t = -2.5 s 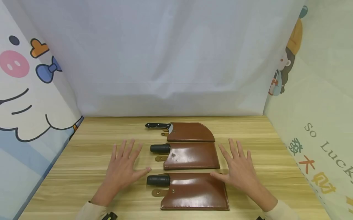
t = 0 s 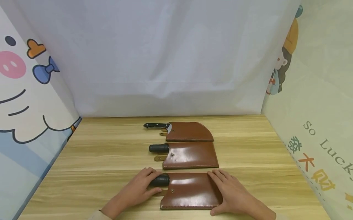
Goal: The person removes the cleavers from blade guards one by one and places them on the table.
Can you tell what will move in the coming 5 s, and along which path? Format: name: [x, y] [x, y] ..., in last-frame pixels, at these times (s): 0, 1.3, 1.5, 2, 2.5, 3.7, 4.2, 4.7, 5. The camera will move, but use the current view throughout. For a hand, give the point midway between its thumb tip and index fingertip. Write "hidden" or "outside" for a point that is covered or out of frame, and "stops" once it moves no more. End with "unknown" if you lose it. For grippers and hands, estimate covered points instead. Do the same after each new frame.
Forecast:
large black-bladed cleaver: [162, 180] [159, 176] [158, 176] [158, 176] [158, 176] [160, 178] [158, 180] [155, 181] [152, 180]
large brown leather blade guard: [194, 191] [191, 186] [191, 186] [190, 186] [190, 186] [195, 186] [198, 185] [200, 184] [201, 184]
left hand: [162, 177] [157, 174] [158, 173] [158, 174] [158, 174] [151, 172] [146, 170] [143, 170] [140, 169]
right hand: [204, 186] [205, 180] [205, 179] [205, 180] [206, 181] [210, 180] [213, 180] stops

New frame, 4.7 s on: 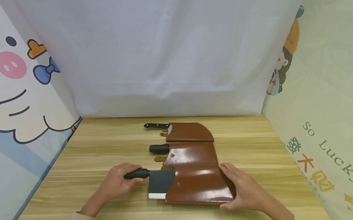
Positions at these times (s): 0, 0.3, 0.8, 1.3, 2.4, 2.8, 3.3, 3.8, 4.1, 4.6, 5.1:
large black-bladed cleaver: [156, 181] [153, 181] [151, 180] [147, 180] [142, 179] [140, 179] [136, 179] [135, 186] [135, 189] stops
large brown leather blade guard: [201, 185] [202, 184] [206, 183] [209, 184] [215, 183] [216, 183] [221, 182] [226, 185] [226, 189] [225, 192] [225, 193]
left hand: [143, 170] [141, 170] [138, 169] [133, 169] [126, 168] [125, 168] [119, 169] [118, 174] [119, 177] stops
right hand: [215, 180] [216, 180] [219, 179] [221, 180] [226, 179] [227, 180] [232, 179] [236, 182] [236, 185] [235, 187] [235, 188]

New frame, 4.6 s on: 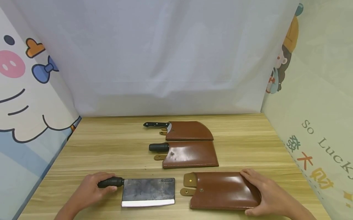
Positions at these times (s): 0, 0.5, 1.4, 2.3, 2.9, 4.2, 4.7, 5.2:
left hand: [119, 177] [120, 178] [125, 167] [154, 142] [160, 146] [160, 144] [158, 142] [158, 141]
right hand: [235, 186] [234, 187] [234, 174] [205, 149] [199, 151] [200, 152] [201, 148] [201, 145]

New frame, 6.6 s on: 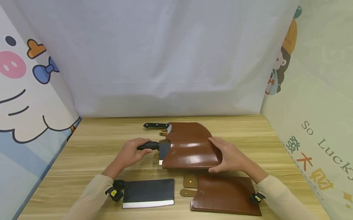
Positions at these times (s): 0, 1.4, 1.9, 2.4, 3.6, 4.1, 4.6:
black-bladed cleaver: [161, 149] [155, 149] [154, 150] [152, 150] [149, 149] [146, 149] [141, 148]
rectangular brown leather blade guard: [193, 154] [199, 152] [201, 152] [204, 152] [209, 152] [212, 152] [216, 151]
left hand: [152, 144] [141, 142] [139, 142] [137, 142] [132, 142] [129, 141] [124, 141]
right hand: [205, 151] [209, 150] [212, 150] [215, 150] [220, 151] [222, 150] [226, 150]

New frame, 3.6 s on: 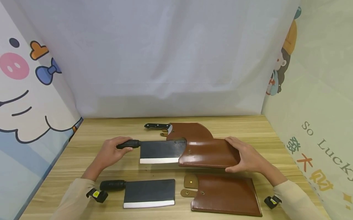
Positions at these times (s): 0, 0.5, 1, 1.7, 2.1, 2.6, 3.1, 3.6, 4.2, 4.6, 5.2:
black-bladed cleaver: [149, 150] [147, 149] [142, 148] [139, 156] [139, 159] [138, 161] stops
rectangular brown leather blade guard: [210, 153] [212, 152] [216, 151] [220, 154] [220, 156] [220, 157] [219, 158] stops
left hand: [133, 142] [130, 142] [125, 141] [123, 148] [123, 150] [123, 152] [124, 153] [125, 154] [133, 138] [144, 127] [149, 124]
right hand: [220, 151] [222, 151] [226, 150] [229, 153] [229, 153] [228, 154] [227, 155] [228, 157] [219, 140] [207, 131] [198, 130]

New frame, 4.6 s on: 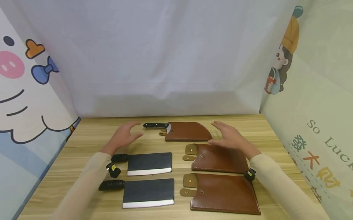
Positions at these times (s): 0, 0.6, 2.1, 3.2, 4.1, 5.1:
curved brown leather blade guard: [188, 131] [188, 131] [188, 130] [190, 130] [192, 131] [196, 131]
left hand: [142, 127] [148, 124] [151, 123] [151, 124] [150, 126] [143, 127]
right hand: [206, 131] [197, 129] [195, 130] [198, 130] [201, 132] [205, 131]

